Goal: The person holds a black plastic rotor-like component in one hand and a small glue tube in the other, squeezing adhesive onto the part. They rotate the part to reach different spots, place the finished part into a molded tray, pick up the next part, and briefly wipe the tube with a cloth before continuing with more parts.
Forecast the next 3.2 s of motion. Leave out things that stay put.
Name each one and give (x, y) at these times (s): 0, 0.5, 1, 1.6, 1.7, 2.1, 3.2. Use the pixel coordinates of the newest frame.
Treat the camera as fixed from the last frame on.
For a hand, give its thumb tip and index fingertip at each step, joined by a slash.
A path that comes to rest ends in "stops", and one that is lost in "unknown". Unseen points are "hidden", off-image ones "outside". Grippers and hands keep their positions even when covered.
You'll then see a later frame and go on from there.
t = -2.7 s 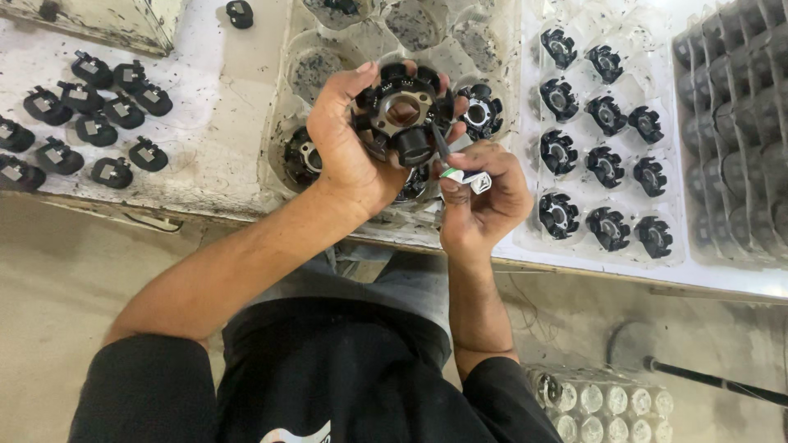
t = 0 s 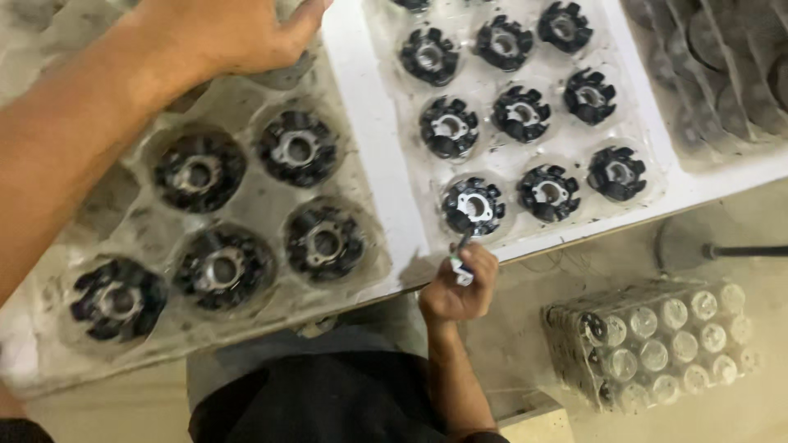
small glue tube with nozzle: (461, 265) (458, 268) (347, 233) (212, 224) (188, 229) (189, 224) (203, 228)
black rotor with metal hub: (198, 171) (198, 171) (211, 157) outside outside outside outside
right hand: (451, 254)/(465, 253) (445, 268)/(465, 247) (332, 243)/(348, 215) (202, 240)/(198, 207) (180, 238)/(168, 215) (184, 231)/(172, 215) (194, 232)/(191, 219)

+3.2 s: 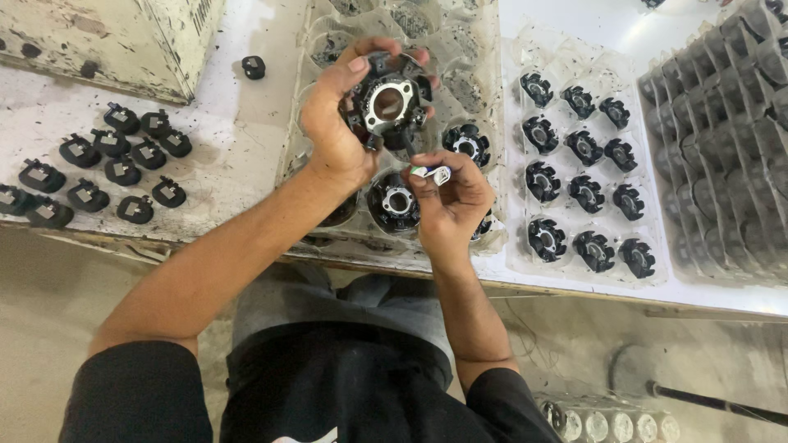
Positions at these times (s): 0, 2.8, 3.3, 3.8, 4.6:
small glue tube with nozzle: (427, 171) (501, 283) (497, 285) (510, 286) (542, 250)
black rotor with metal hub: (388, 102) hidden hidden hidden (532, 48)
black rotor with metal hub: (465, 146) (465, 146) (465, 146) (465, 146) (482, 159)
right hand: (417, 171)/(425, 162) (492, 273)/(509, 274) (493, 282)/(505, 274) (502, 278)/(517, 275) (532, 249)/(545, 240)

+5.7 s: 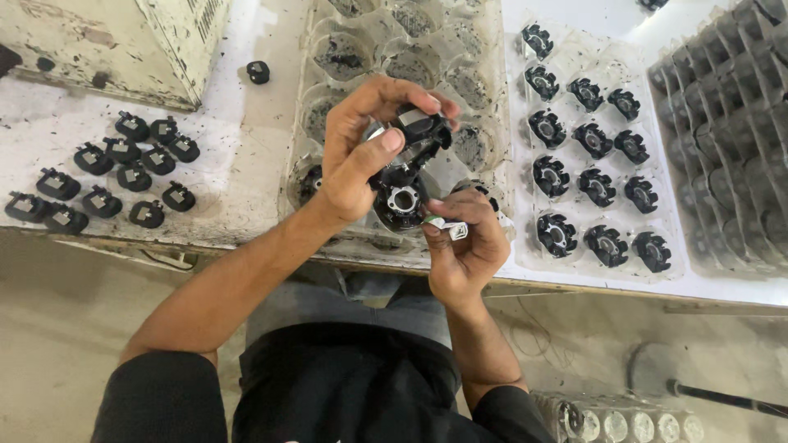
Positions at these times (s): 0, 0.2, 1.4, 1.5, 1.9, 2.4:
small glue tube with nozzle: (442, 223) (438, 221) (453, 182) (448, 174) (423, 154) (420, 161)
black rotor with metal hub: (410, 139) (412, 144) (383, 125) (376, 128) (366, 126) (365, 126)
left hand: (393, 140)/(420, 115) (405, 150)/(431, 125) (344, 92)/(387, 92) (337, 94)/(381, 96) (327, 94)/(376, 97) (329, 95)/(368, 100)
right hand: (424, 220)/(438, 208) (422, 218)/(436, 211) (441, 180)/(448, 171) (435, 173)/(439, 162) (409, 155)/(410, 147) (404, 161)/(407, 155)

